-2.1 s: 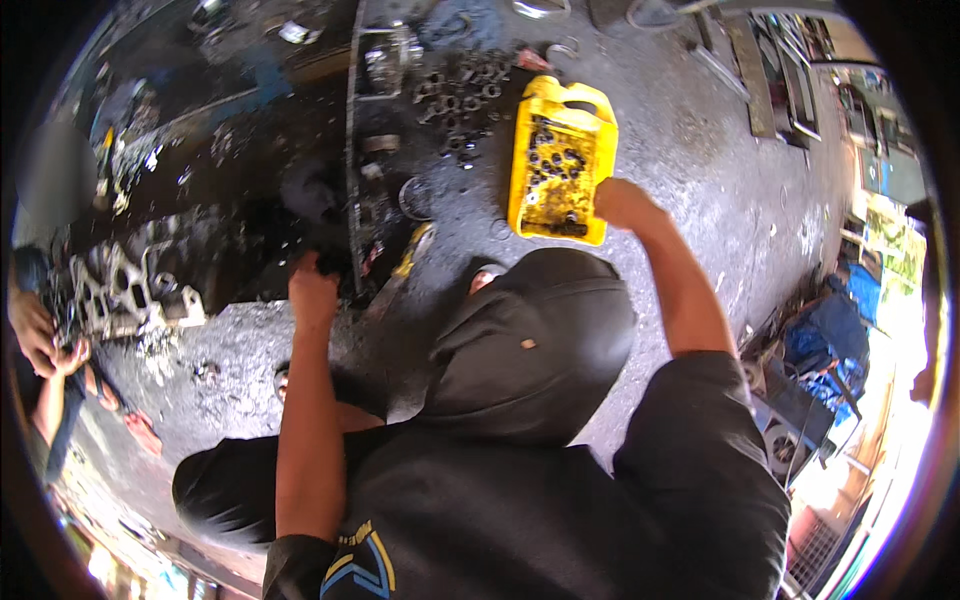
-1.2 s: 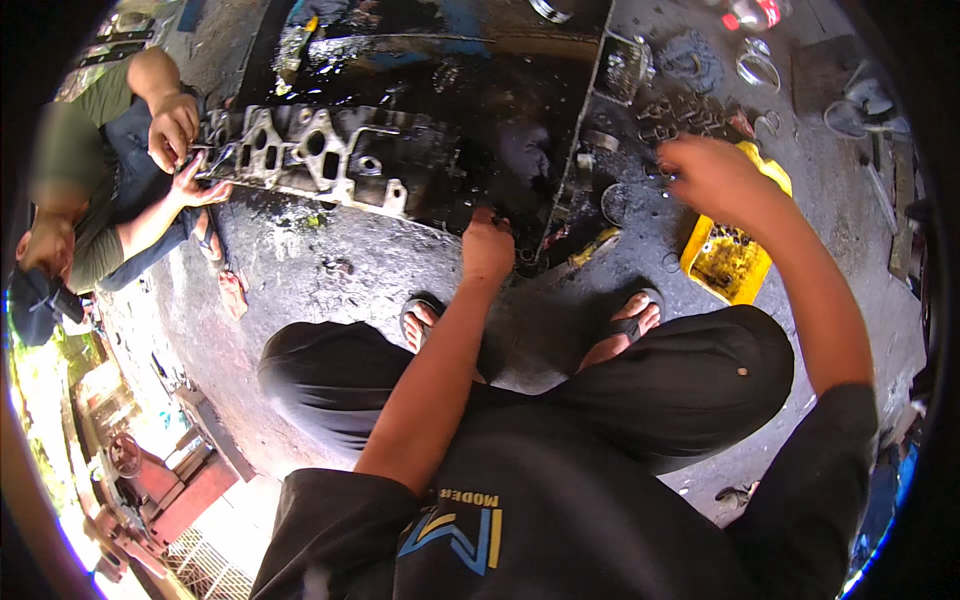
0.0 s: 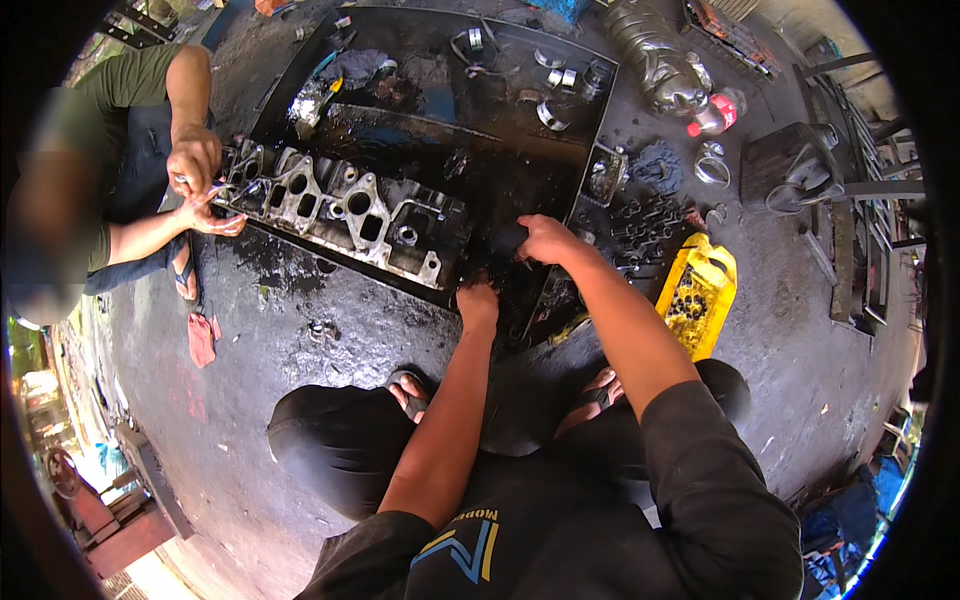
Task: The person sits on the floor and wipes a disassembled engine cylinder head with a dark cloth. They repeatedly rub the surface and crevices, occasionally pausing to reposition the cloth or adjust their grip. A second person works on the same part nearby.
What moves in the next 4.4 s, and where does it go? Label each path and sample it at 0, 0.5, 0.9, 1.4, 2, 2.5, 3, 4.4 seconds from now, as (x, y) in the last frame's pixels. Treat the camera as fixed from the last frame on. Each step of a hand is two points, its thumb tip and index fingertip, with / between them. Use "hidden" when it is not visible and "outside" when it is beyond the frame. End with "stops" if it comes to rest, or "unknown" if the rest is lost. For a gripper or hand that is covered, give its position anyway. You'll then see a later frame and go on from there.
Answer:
dark cloth rag: (510, 240) (489, 243) (485, 224) (496, 224) (489, 230) (501, 255) (517, 252) (507, 226)
dark metal valve spring: hidden hidden hidden hidden hidden hidden (491, 246) (676, 246)
left hand: (484, 273)/(488, 272) (465, 246)/(487, 239) (480, 265)/(483, 265) (475, 270)/(477, 272) (482, 247)/(505, 239) (483, 255)/(486, 246) (504, 249)/(502, 247) (478, 252)/(482, 251)
right hand: (518, 256)/(515, 229) (493, 248)/(498, 236) (497, 234)/(507, 214) (501, 243)/(515, 229) (494, 235)/(506, 221) (496, 231)/(491, 231) (512, 223)/(510, 230) (675, 253)/(678, 232)

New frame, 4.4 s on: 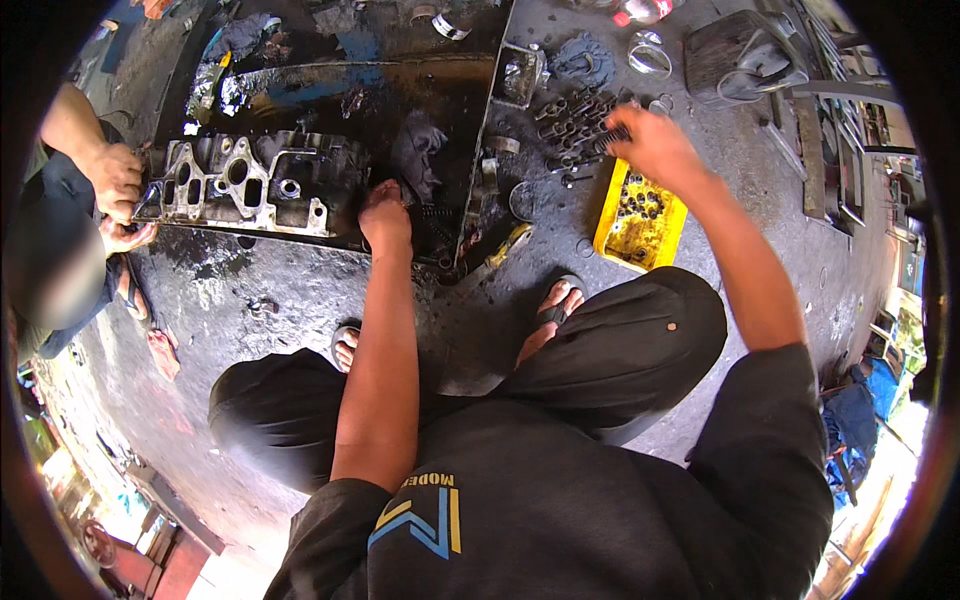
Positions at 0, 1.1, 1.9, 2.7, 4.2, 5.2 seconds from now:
dark cloth rag: (417, 153) (417, 153) (420, 173) (428, 128) (411, 119) (415, 125)
dark metal valve spring: hidden hidden hidden (431, 189) (405, 193) (592, 160)
left hand: (392, 185)/(397, 183) (443, 215)/(431, 215) (389, 167)/(414, 160) (407, 165)/(419, 164) (384, 184)/(397, 176) (414, 227)/(407, 218)
right hand: (611, 145)/(612, 122) (475, 155)/(466, 137) (418, 189)/(404, 149) (420, 110)/(427, 125) (388, 151)/(414, 139) (604, 165)/(600, 150)

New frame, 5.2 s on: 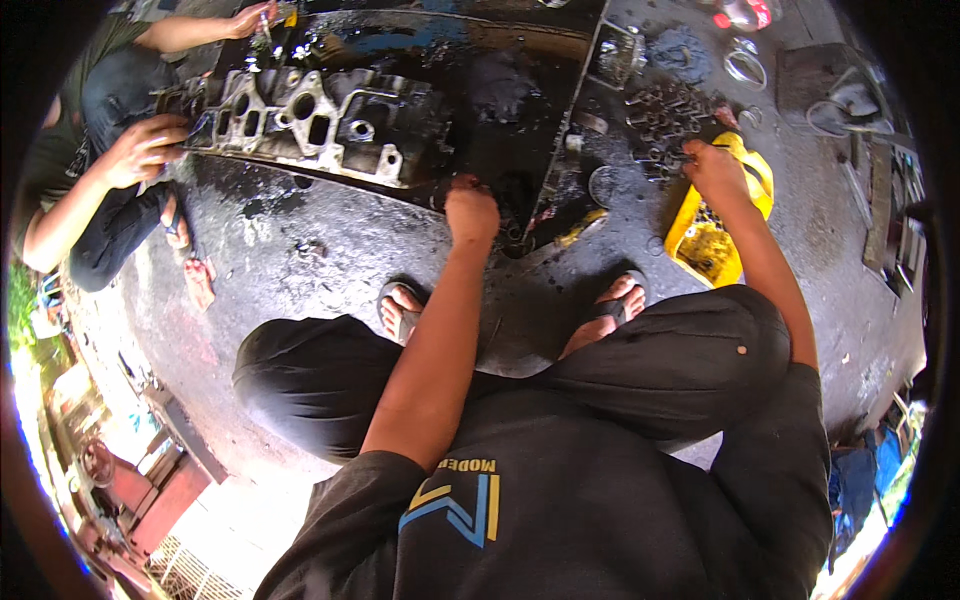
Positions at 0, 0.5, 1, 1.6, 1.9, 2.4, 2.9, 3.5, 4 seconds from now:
dark cloth rag: (499, 85) (499, 85) (499, 112) (474, 145) (474, 131) (498, 100) (474, 127) (479, 127) (483, 129)
left hand: (485, 191)/(478, 181) (515, 194)/(500, 182) (488, 187)/(487, 189) (461, 150)/(477, 138) (457, 135)/(483, 125) (473, 163)/(477, 174) (466, 150)/(483, 138) (472, 144)/(486, 136) (476, 141)/(480, 129)
right hand: (689, 166)/(687, 149) (635, 113)/(632, 101) (521, 139)/(502, 107) (498, 156)/(482, 121) (491, 137)/(494, 113) (516, 126)/(514, 91) (483, 143)/(497, 110) (466, 118)/(487, 110) (469, 113)/(472, 115)

